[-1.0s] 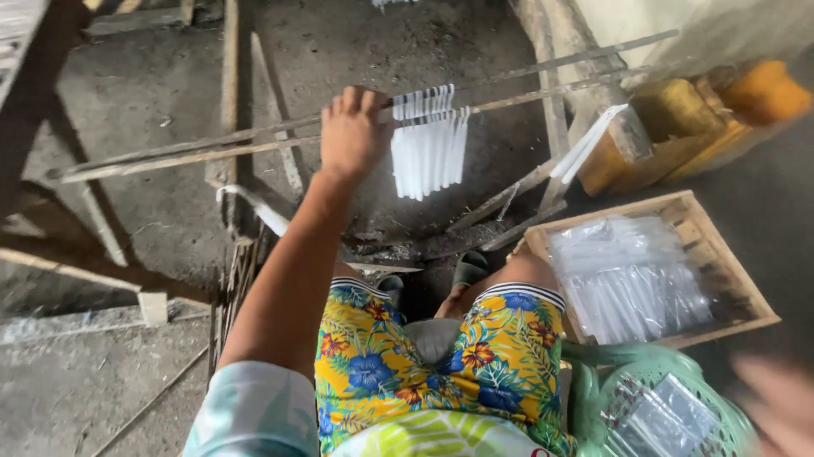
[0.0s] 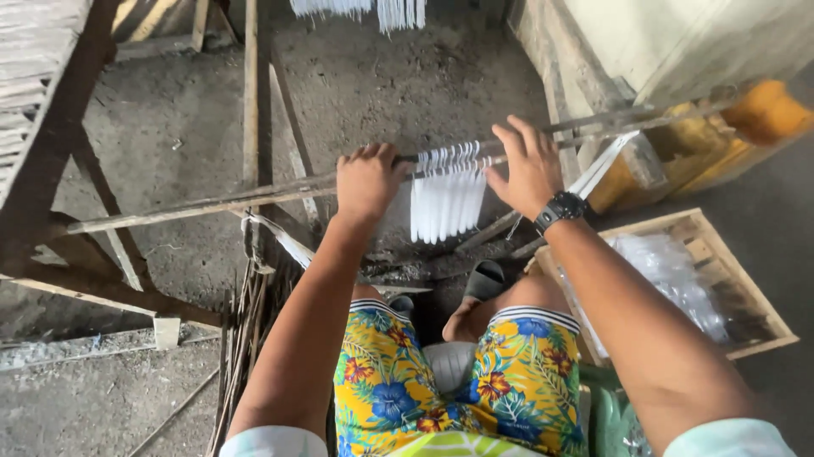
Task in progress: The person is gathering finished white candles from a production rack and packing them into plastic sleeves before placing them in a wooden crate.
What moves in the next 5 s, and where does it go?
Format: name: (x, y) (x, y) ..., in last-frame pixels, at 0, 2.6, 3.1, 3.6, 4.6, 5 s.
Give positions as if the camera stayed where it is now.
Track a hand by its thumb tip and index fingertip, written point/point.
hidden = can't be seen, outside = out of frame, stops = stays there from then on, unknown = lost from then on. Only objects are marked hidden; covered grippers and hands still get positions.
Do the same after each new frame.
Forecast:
light wooden stick with hanging candles: (404, 175) (430, 174) stops
dark wooden stick with hanging candles: (394, 161) (421, 165) stops
clear plastic sleeve: hidden outside outside (638, 379) (439, 298) (472, 306)
left hand: (405, 167)/(394, 157) (390, 197)/(372, 207) unknown
right hand: (489, 171)/(496, 127) outside outside (645, 396)/(639, 392) (535, 335)/(523, 332) (521, 319)/(524, 329)

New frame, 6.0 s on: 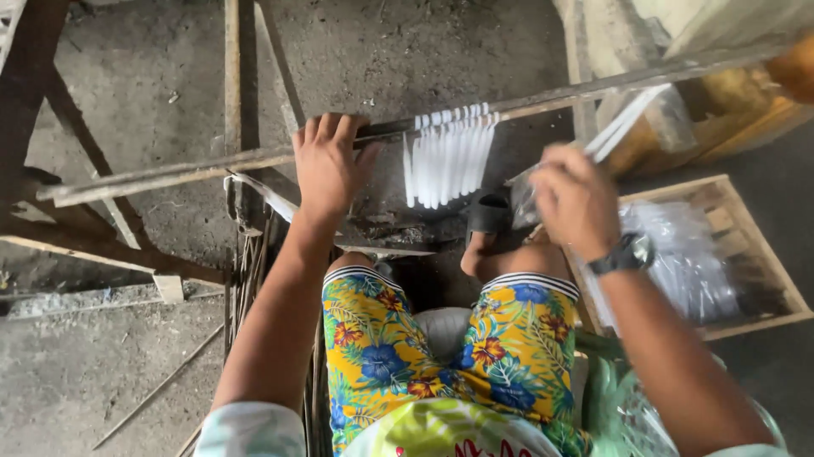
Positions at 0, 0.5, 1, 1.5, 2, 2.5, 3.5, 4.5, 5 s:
light wooden stick with hanging candles: (420, 133) (404, 131) (407, 143) (417, 148) (417, 150) (415, 148) (412, 143) (409, 128) (411, 110)
dark wooden stick with hanging candles: (410, 124) (388, 109) stops
clear plastic sleeve: (528, 197) (509, 142) (508, 133) (533, 144) (521, 142) (521, 146) (518, 143) (403, 166) (421, 157)
bunch of white candles: (422, 171) (422, 171) (424, 160) (399, 181) (412, 183) (413, 183) (421, 184) (363, 215) (160, 227)
left hand: (377, 151)/(362, 126) (398, 145)/(385, 140) (419, 143)/(412, 146) (402, 144)/(400, 155) (422, 153)/(413, 155) (431, 157)/(404, 168) (434, 160)/(422, 164) (363, 175)/(365, 177) (81, 162)/(97, 158)
right hand: (541, 186)/(536, 182) (533, 131)/(517, 129) (538, 110)/(526, 116) (552, 84)/(540, 85) (549, 102)/(535, 93) (549, 104)/(537, 95) (546, 102)/(535, 93) (407, 149)/(401, 148) (418, 125)/(410, 130)

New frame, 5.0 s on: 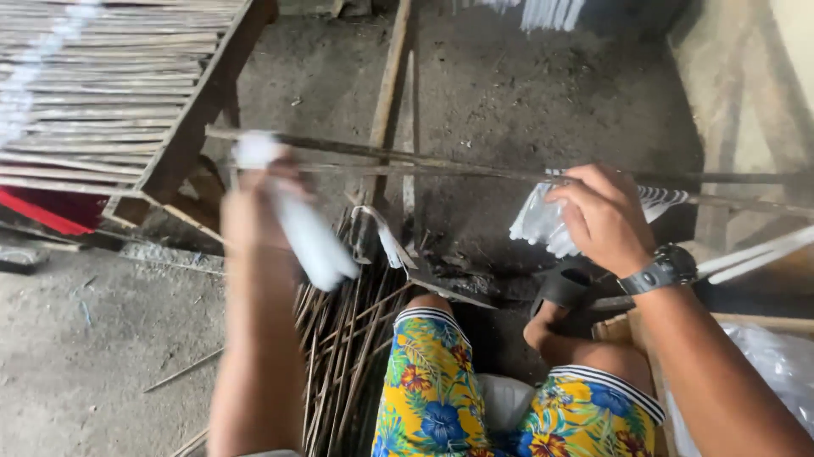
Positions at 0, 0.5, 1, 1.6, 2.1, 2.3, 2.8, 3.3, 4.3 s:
clear plastic sleeve: (560, 228) (558, 272) (533, 320) (532, 321) (560, 323) (544, 334) (551, 340) (635, 326) (656, 336)
bunch of white candles: (303, 228) (424, 414) (515, 387) (506, 373) (514, 367) (526, 357) (550, 342) (638, 332) (651, 341)
left hand: (273, 164)/(284, 163) (421, 366)/(429, 364) (545, 393)/(538, 399) (536, 356)/(530, 361) (536, 339)/(537, 359) (527, 347)/(529, 360) (551, 332)/(541, 322) (591, 256)/(580, 245) (676, 356)/(664, 342)
right hand: (566, 198)/(555, 200) (586, 258)/(569, 243) (555, 321)/(559, 310) (541, 318)/(535, 312) (547, 321)/(535, 316) (546, 326)/(533, 320) (574, 317)/(564, 309) (678, 293)/(658, 290) (750, 331)/(720, 289)

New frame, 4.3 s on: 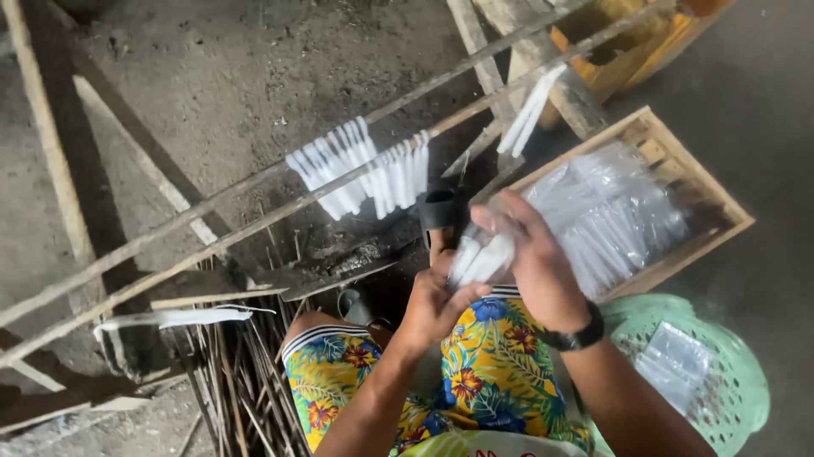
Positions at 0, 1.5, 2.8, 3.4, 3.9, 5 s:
light wooden stick with hanging candles: (356, 173) (356, 173) (356, 173) (356, 173) (371, 155) (367, 172)
clear plastic sleeve: (483, 254) (605, 227) hidden hidden hidden hidden
clear plastic sleeve: hidden (683, 327) (732, 396) (501, 410) (461, 167) (449, 176)
bunch of white candles: (482, 261) (604, 230) hidden hidden hidden hidden
bunch of white candles: (387, 184) (387, 184) (387, 184) (387, 184) (391, 184) (390, 212)
left hand: (488, 284)/(479, 270) (510, 298)/(498, 283) (443, 357)/(439, 344) (492, 374)/(497, 370) (395, 201)/(365, 183) (395, 200)/(387, 195)
right hand: (524, 231)/(495, 196) (626, 224)/(632, 214) (768, 405)/(757, 391) (519, 393)/(501, 342) (460, 164)/(462, 158) (452, 155)/(446, 164)

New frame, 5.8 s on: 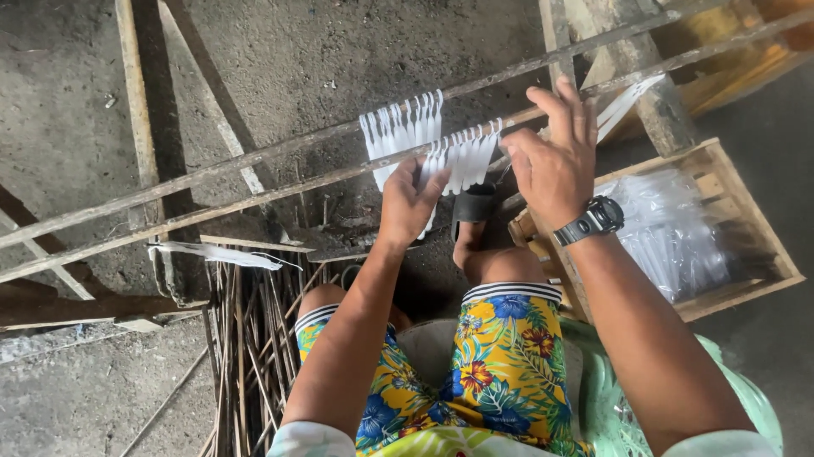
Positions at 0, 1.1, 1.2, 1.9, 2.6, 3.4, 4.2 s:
light wooden stick with hanging candles: (413, 152) (440, 147) (418, 148) (403, 146) (375, 171) (341, 179) (374, 175)
clear plastic sleeve: (507, 165) hidden hidden (447, 237) (424, 263) (411, 258) (443, 250)
bunch of white candles: (432, 184) (364, 254) (335, 263) (161, 318) (76, 355) (55, 320) outside
left hand: (447, 173)/(431, 168) (364, 232)/(368, 233) (333, 244)/(339, 245) (99, 312)/(125, 312) outside outside outside
right hand: (512, 145)/(507, 151) (407, 188)/(404, 186) (413, 180)/(404, 178) (408, 173)/(396, 173) (396, 184)/(377, 188) (381, 179)/(365, 180) (404, 174)/(390, 178)

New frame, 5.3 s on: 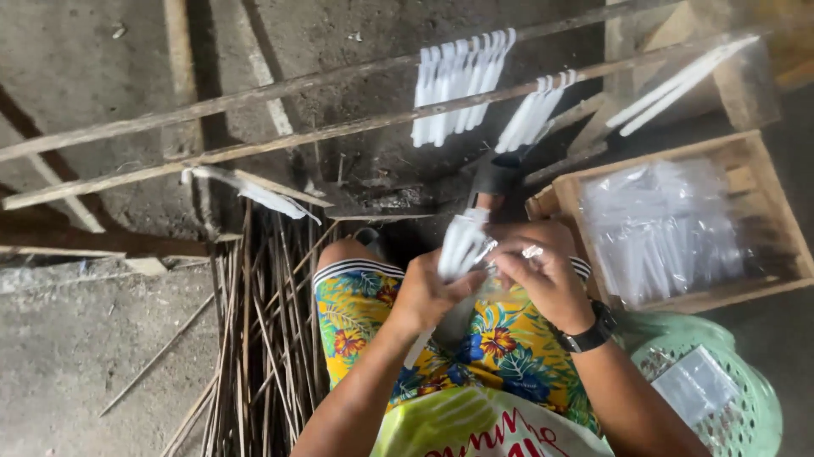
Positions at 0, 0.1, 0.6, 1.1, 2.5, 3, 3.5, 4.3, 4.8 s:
clear plastic sleeve: (511, 264) (491, 256) (466, 238) (490, 249) (486, 264) (479, 256) (487, 276) (466, 278) (465, 274)
bunch of white candles: (452, 267) (434, 255) (381, 254) (376, 271) (453, 265) (395, 267) (462, 270) (420, 284) (473, 355)
left hand: (483, 282)/(471, 275) (467, 259)/(462, 265) (401, 227)/(399, 241) (423, 260)/(399, 255) (489, 295)/(468, 287) (434, 271)/(431, 283) (467, 286)/(454, 276) (441, 306)/(453, 304) (489, 378)/(486, 371)
right hand: (499, 259)/(491, 260) (512, 255)/(487, 245) (514, 256)/(509, 257) (499, 247)/(503, 249) (479, 269)/(471, 279) (489, 270)/(490, 275) (482, 285)/(483, 285) (490, 273)/(489, 268) (486, 267)/(482, 261)

